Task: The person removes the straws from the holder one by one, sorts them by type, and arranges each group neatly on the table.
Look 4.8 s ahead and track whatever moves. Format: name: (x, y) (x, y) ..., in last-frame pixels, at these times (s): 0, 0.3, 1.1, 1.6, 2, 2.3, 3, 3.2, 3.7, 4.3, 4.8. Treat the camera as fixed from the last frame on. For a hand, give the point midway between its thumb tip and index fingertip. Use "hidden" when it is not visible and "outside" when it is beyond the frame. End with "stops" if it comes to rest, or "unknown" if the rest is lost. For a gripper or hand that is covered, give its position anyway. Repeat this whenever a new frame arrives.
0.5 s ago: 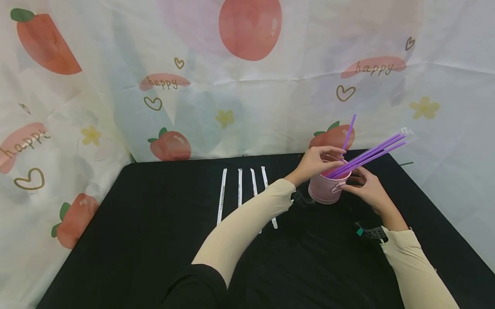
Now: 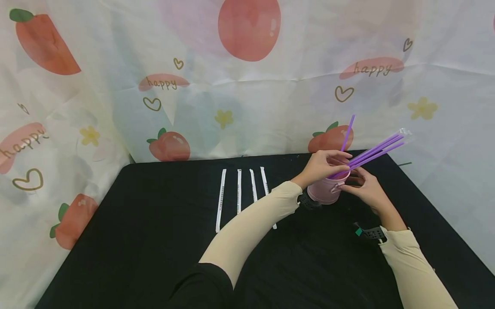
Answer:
purple wrapped straw: (366, 160) (366, 160) (362, 166) (357, 158) (352, 151) (348, 145) (324, 132) (317, 127) (301, 116) (281, 133) (267, 152)
left hand: (357, 162) (361, 165) (359, 173) (356, 168) (354, 160) (352, 156) (334, 138) (328, 131) (311, 116) (291, 130) (277, 147)

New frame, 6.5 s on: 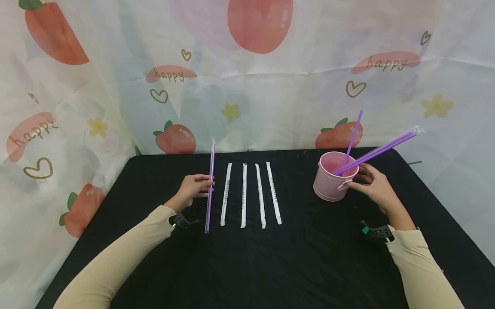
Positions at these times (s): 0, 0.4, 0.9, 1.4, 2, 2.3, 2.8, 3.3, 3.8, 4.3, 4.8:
purple wrapped straw: (210, 186) (208, 191) (205, 194) stops
left hand: (221, 180) (219, 183) (217, 186) (217, 189) (218, 189) (217, 189) (215, 188) (210, 182) (216, 165) (232, 156) (258, 145)

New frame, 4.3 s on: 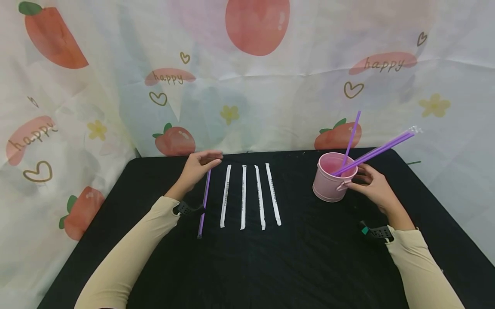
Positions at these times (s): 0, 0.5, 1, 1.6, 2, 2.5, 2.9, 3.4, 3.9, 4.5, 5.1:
purple wrapped straw: (374, 154) (374, 154) (374, 154) (374, 154) (374, 154) (374, 154) (374, 154) (375, 157) (375, 164) (367, 154) (361, 141)
left hand: (231, 157) (257, 147) (290, 140) (334, 148) (351, 156) (363, 160) (364, 163) (365, 166) (365, 172) (363, 166) (363, 154)

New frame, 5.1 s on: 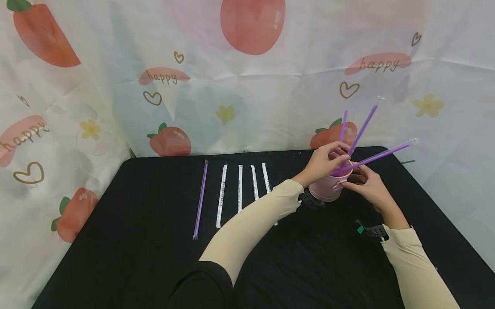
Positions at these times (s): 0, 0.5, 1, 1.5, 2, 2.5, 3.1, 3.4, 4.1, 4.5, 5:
purple wrapped straw: (357, 141) (333, 128) (315, 118) (291, 118) (284, 132) (274, 155) (251, 175) (236, 177) (200, 183) (186, 191) (185, 192)
left hand: (358, 154) (342, 134) (325, 118) (302, 116) (293, 127) (282, 148) (260, 167) (246, 170) (212, 176) (199, 180) (198, 185)

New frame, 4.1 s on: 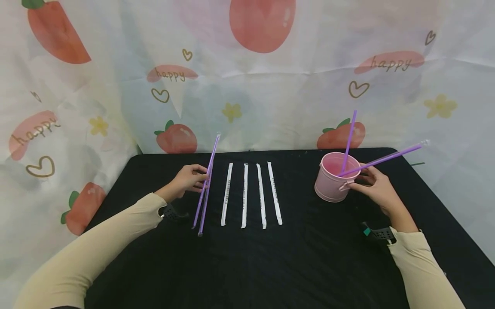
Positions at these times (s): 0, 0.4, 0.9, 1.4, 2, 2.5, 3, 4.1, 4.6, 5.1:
purple wrapped straw: (206, 181) (192, 188) (191, 189) (193, 192) stops
left hand: (218, 174) (204, 178) (203, 183) (204, 186) (206, 188) (201, 185) (201, 182) (228, 160) (256, 153) (288, 149)

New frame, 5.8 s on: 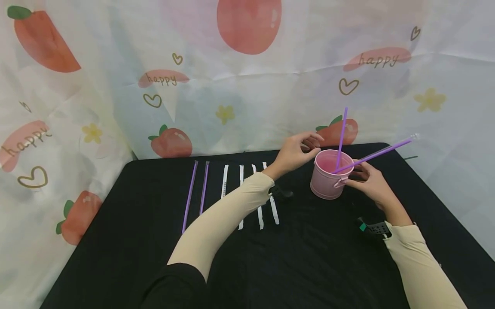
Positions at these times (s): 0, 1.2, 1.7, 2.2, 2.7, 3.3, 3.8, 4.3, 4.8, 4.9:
purple wrapped straw: (373, 155) (373, 155) (374, 156) (373, 160) (360, 151) (333, 131) (314, 122) (298, 112) (280, 126) (276, 130)
left hand: (329, 146) (364, 159) (371, 160) (371, 167) (363, 158) (342, 138) (325, 119) (307, 102) (287, 112) (283, 117)

